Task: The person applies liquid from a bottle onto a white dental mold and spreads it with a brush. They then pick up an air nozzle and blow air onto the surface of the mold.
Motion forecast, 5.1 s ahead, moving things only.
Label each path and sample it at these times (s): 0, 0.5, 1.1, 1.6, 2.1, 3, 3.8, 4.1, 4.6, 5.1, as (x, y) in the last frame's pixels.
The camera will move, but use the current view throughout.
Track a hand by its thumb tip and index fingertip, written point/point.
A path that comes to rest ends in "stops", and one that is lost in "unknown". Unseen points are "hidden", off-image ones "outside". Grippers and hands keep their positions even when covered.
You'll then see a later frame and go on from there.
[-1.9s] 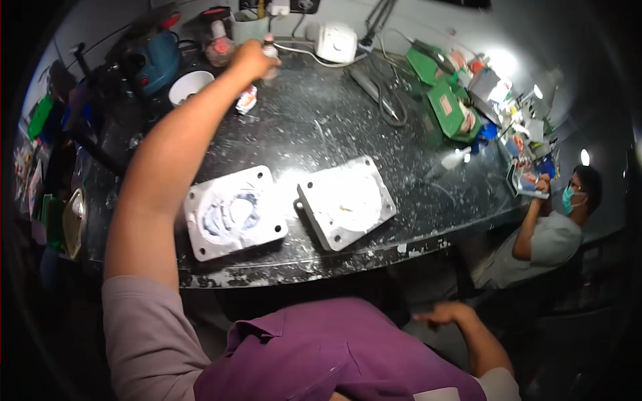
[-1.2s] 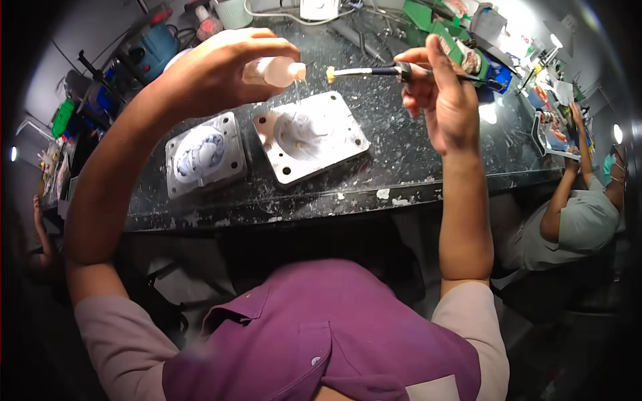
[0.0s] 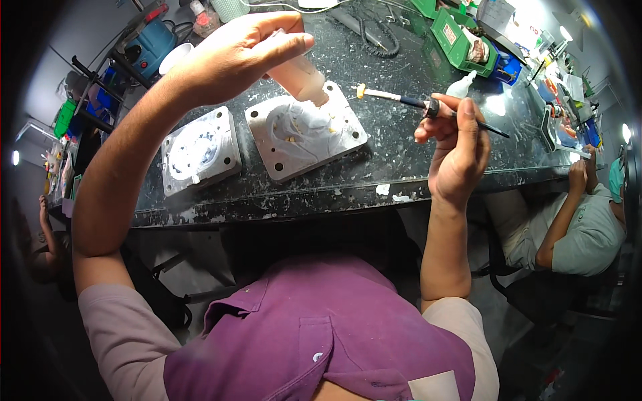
small plastic bottle of pink liquid: (296, 75) (311, 123) (317, 128) (316, 128) (294, 94) (260, 55) (253, 67) stops
dark-handled brush with yellow tip: (431, 108) (427, 130) (420, 136) (422, 140) (383, 133) (370, 113) (342, 147) (326, 138) (307, 96) (314, 80)
metal flask half with white mold and yellow teeth: (306, 129) (306, 129) (306, 129) (306, 129) (306, 129) (306, 129) (306, 138) (303, 139) stops
left hand: (306, 40)/(288, 46) (328, 99)/(311, 85) (335, 101)/(322, 87) (337, 100)/(320, 84) (285, 61)/(281, 66) (261, 52)/(276, 35) (280, 192)/(266, 95) (281, 190)/(268, 98) (270, 189)/(274, 95) (269, 189)/(276, 100)
right hand: (473, 101)/(435, 95) (465, 120)/(431, 117) (457, 126)/(424, 122) (456, 131)/(428, 129) (382, 123)/(371, 122) (367, 101)/(357, 109) (336, 152)/(338, 137) (312, 137)/(318, 126) (301, 91)/(302, 86) (312, 56)/(307, 71)

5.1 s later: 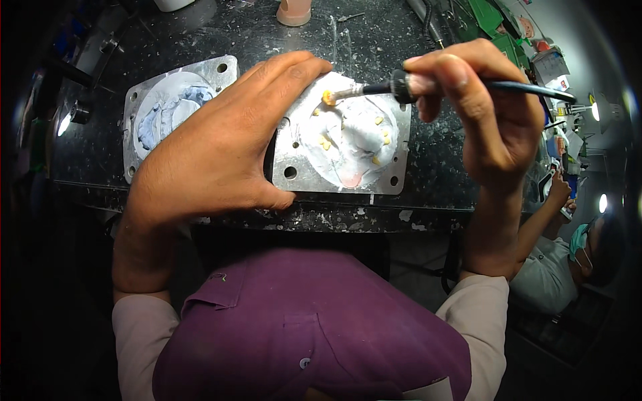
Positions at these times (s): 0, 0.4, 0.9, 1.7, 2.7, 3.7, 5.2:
dark-handled brush with yellow tip: (431, 85) (423, 65) (481, 73) (451, 185) (452, 36) (425, 12) (461, 189)
metal flask half with white mold and yellow teeth: (343, 133) (345, 134) (345, 140) (351, 141) (362, 125) (365, 122) (354, 127)
left hand: (283, 182)/(328, 64) (285, 178)/(329, 61) (281, 170)/(337, 58) (258, 170)/(343, 63) (300, 165)/(351, 23) (294, 174)/(334, 17) (286, 168)/(333, 40)
right hand: (457, 60)/(416, 60) (419, 30)/(399, 48) (520, 39)/(467, 7) (462, 184)/(444, 151) (414, 33)/(409, 34) (398, 17)/(399, 25) (453, 192)/(439, 173)

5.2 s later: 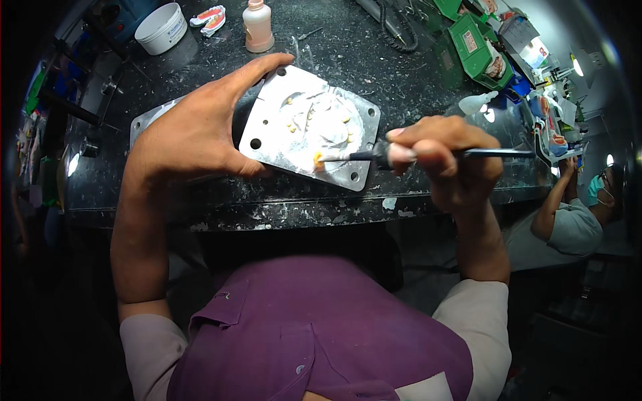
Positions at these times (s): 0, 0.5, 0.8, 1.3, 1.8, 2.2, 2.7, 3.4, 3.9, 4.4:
dark-handled brush with yellow tip: (411, 154) (433, 153) (421, 126) (421, 149) (427, 107) (417, 110) (412, 92) (412, 140) (434, 106) (431, 99)
metal flask half with white mold and yellow teeth: (312, 126) (312, 133) (313, 133) (313, 134) (312, 133) (311, 133) (314, 134) (316, 133) (318, 124) (325, 119)
left hand: (261, 173)/(285, 58) (247, 170)/(284, 63) (247, 172)/(283, 63) (245, 174)/(281, 63) (247, 172)/(282, 63) (249, 170)/(285, 63) (252, 168)/(287, 62) (257, 162)/(292, 61) (246, 137)/(282, 54) (333, 193)/(287, 59)
right hand: (399, 157)/(389, 145) (439, 142)/(422, 140) (418, 107)/(403, 118) (424, 144)/(410, 131) (411, 88)/(401, 88) (393, 99)/(396, 96) (384, 84)/(393, 83) (368, 134)/(404, 133) (423, 94)/(419, 95) (409, 96)/(404, 88)

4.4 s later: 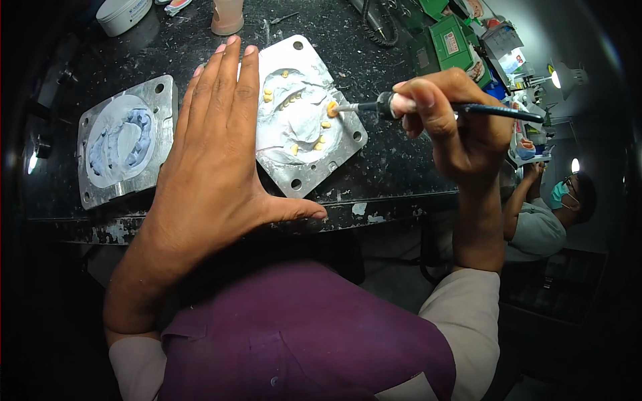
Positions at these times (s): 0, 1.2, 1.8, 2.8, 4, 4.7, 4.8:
dark-handled brush with yellow tip: (421, 106) (384, 149) (401, 148) (392, 184) (386, 106) (378, 114) (377, 107)
metal flask half with white mold and yellow teeth: (294, 115) (294, 118) (297, 117) hidden (273, 100) (279, 96) (280, 96)
left hand: (297, 196)/(257, 42) (286, 183)/(261, 48) (284, 188)/(265, 46) unknown
right hand: (398, 99)/(392, 89) (352, 137)/(362, 132) (410, 142)/(391, 122) (355, 183)/(372, 163) (381, 98)/(367, 91) (344, 105)/(359, 106) (352, 96)/(351, 89)

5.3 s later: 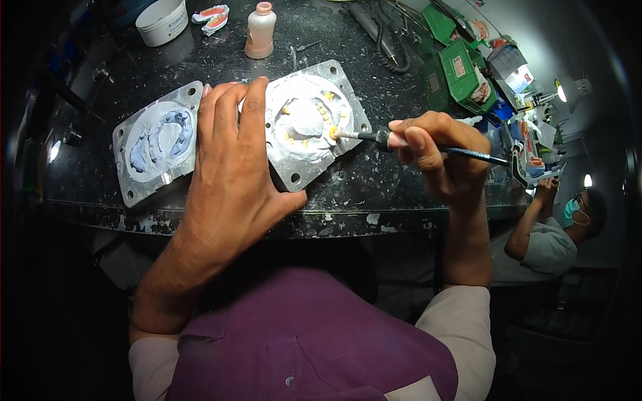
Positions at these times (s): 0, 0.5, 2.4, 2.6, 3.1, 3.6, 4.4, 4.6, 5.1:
dark-handled brush with yellow tip: (411, 144) (436, 110) (408, 123) (404, 128) (397, 144) (403, 154) (406, 141) (401, 147) (405, 128)
metal flask half with white mold and yellow teeth: (309, 122) (299, 128) (298, 116) (296, 115) (296, 107) (300, 107) (304, 106) (295, 113) (288, 144)
left hand: (288, 179)/(263, 76) (285, 188)/(244, 47) (272, 176)/(295, 12) (256, 161)/(300, 9) (251, 136)/(299, 5) (259, 137)/(307, 8) (276, 156)/(308, 9) (252, 167)/(298, 17) (227, 192)/(257, 66)
right hand: (412, 127)/(402, 128) (456, 109)/(429, 104) (430, 119)/(408, 100) (416, 133)/(407, 112) (400, 152)/(397, 132) (403, 161)/(399, 145) (404, 147)/(400, 130) (403, 150)/(397, 134) (399, 136)/(394, 116)

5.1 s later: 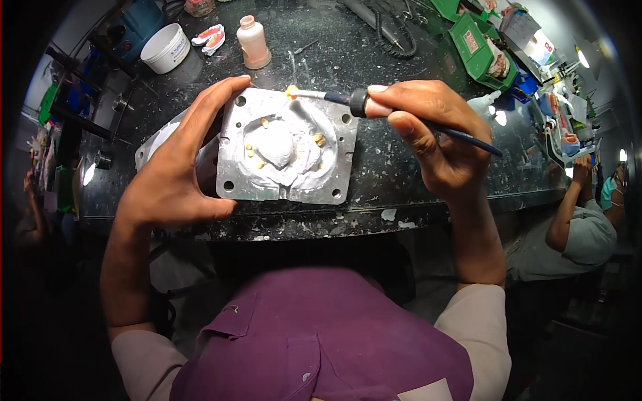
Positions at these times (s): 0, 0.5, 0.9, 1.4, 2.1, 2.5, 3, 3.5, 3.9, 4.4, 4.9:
dark-handled brush with yellow tip: (391, 111) (364, 173) (380, 216) (372, 156) (376, 160) (363, 197) (359, 195) (340, 213) (356, 191) (385, 158) (399, 78)
metal flask half with white mold and yellow teeth: (286, 146) (286, 150) (290, 158) (291, 162) (293, 158) (290, 160) (296, 161) (290, 159) (293, 150) (298, 148) (299, 151)
left hand: (234, 197)/(244, 77) (233, 199)/(242, 92) (276, 220)/(225, 136) (291, 218)/(219, 161) (287, 217)/(225, 137) (292, 218)/(228, 125) (301, 213)/(236, 116) (307, 221)/(234, 85) (288, 207)/(250, 59) (289, 210)/(245, 60) (279, 209)/(238, 80)
right hand: (386, 122)/(378, 101) (354, 178)/(353, 159) (365, 223)/(368, 205) (368, 145)/(363, 143) (384, 157)/(369, 150) (357, 209)/(362, 174) (346, 194)/(351, 170) (292, 235)/(324, 169) (287, 195)/(331, 162) (303, 156)/(333, 131) (385, 59)/(363, 59)

